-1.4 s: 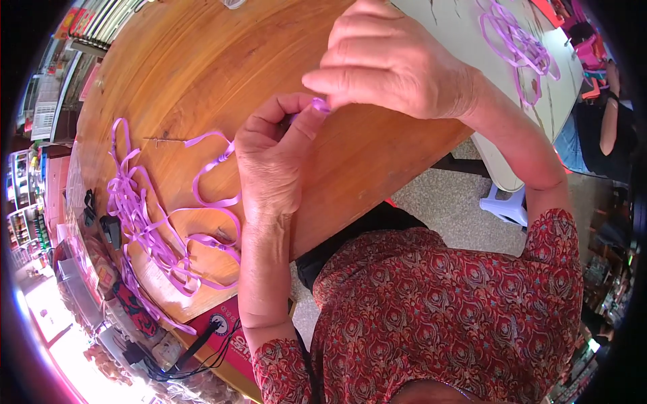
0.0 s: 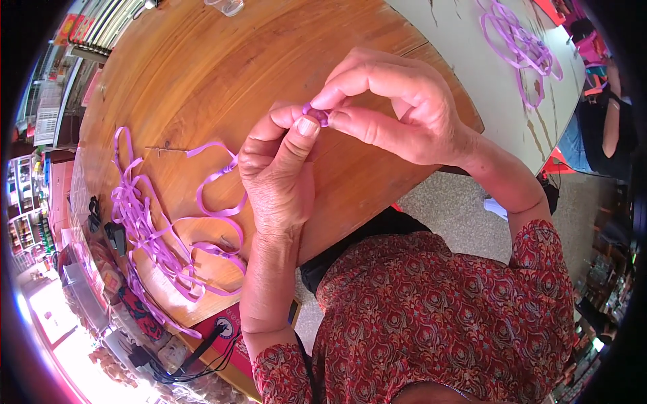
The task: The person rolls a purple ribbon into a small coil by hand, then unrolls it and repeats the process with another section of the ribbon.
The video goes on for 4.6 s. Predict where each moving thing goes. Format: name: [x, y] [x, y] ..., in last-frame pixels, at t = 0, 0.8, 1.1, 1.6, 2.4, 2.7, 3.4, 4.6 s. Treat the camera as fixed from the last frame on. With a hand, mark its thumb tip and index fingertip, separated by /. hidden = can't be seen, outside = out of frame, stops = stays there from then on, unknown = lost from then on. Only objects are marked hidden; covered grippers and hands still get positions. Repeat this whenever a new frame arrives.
purple ribbon: [315, 114] [327, 110] [329, 109] [344, 126] [302, 95] [295, 113] [286, 148] [270, 146]
left hand: [308, 121]/[306, 112] [318, 124]/[317, 111] [318, 124]/[320, 116] [334, 127]/[334, 129] [299, 124]/[299, 114] [283, 146]/[296, 125] [141, 191]/[151, 170] [345, 102]/[327, 68]
right hand: [340, 113]/[326, 105] [346, 99]/[343, 95] [349, 104]/[326, 77] [361, 130]/[360, 112] [356, 99]/[329, 54] [308, 156]/[274, 142] [369, 106]/[358, 98] [363, 102]/[340, 92]

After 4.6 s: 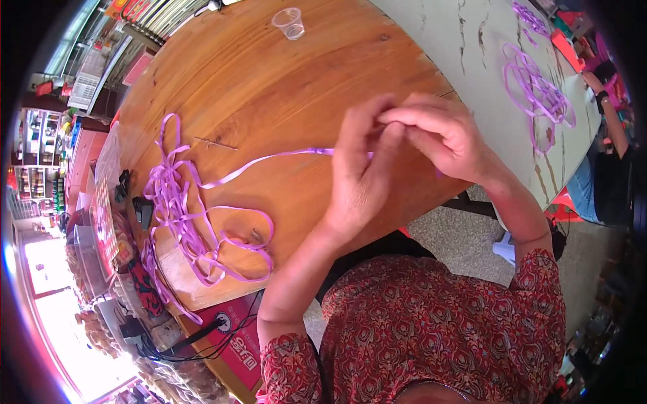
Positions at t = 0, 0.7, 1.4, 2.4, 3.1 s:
purple ribbon: [329, 153] [308, 155] [351, 119] [373, 130] [376, 120]
left hand: [391, 130]/[382, 101] [372, 114]/[376, 101] [358, 110]/[355, 94] [373, 126]/[377, 124] [364, 120]/[362, 113]
right hand: [405, 132]/[390, 121] [381, 105]/[366, 96] [403, 105]/[391, 93] [399, 125]/[392, 112] [405, 120]/[379, 107]

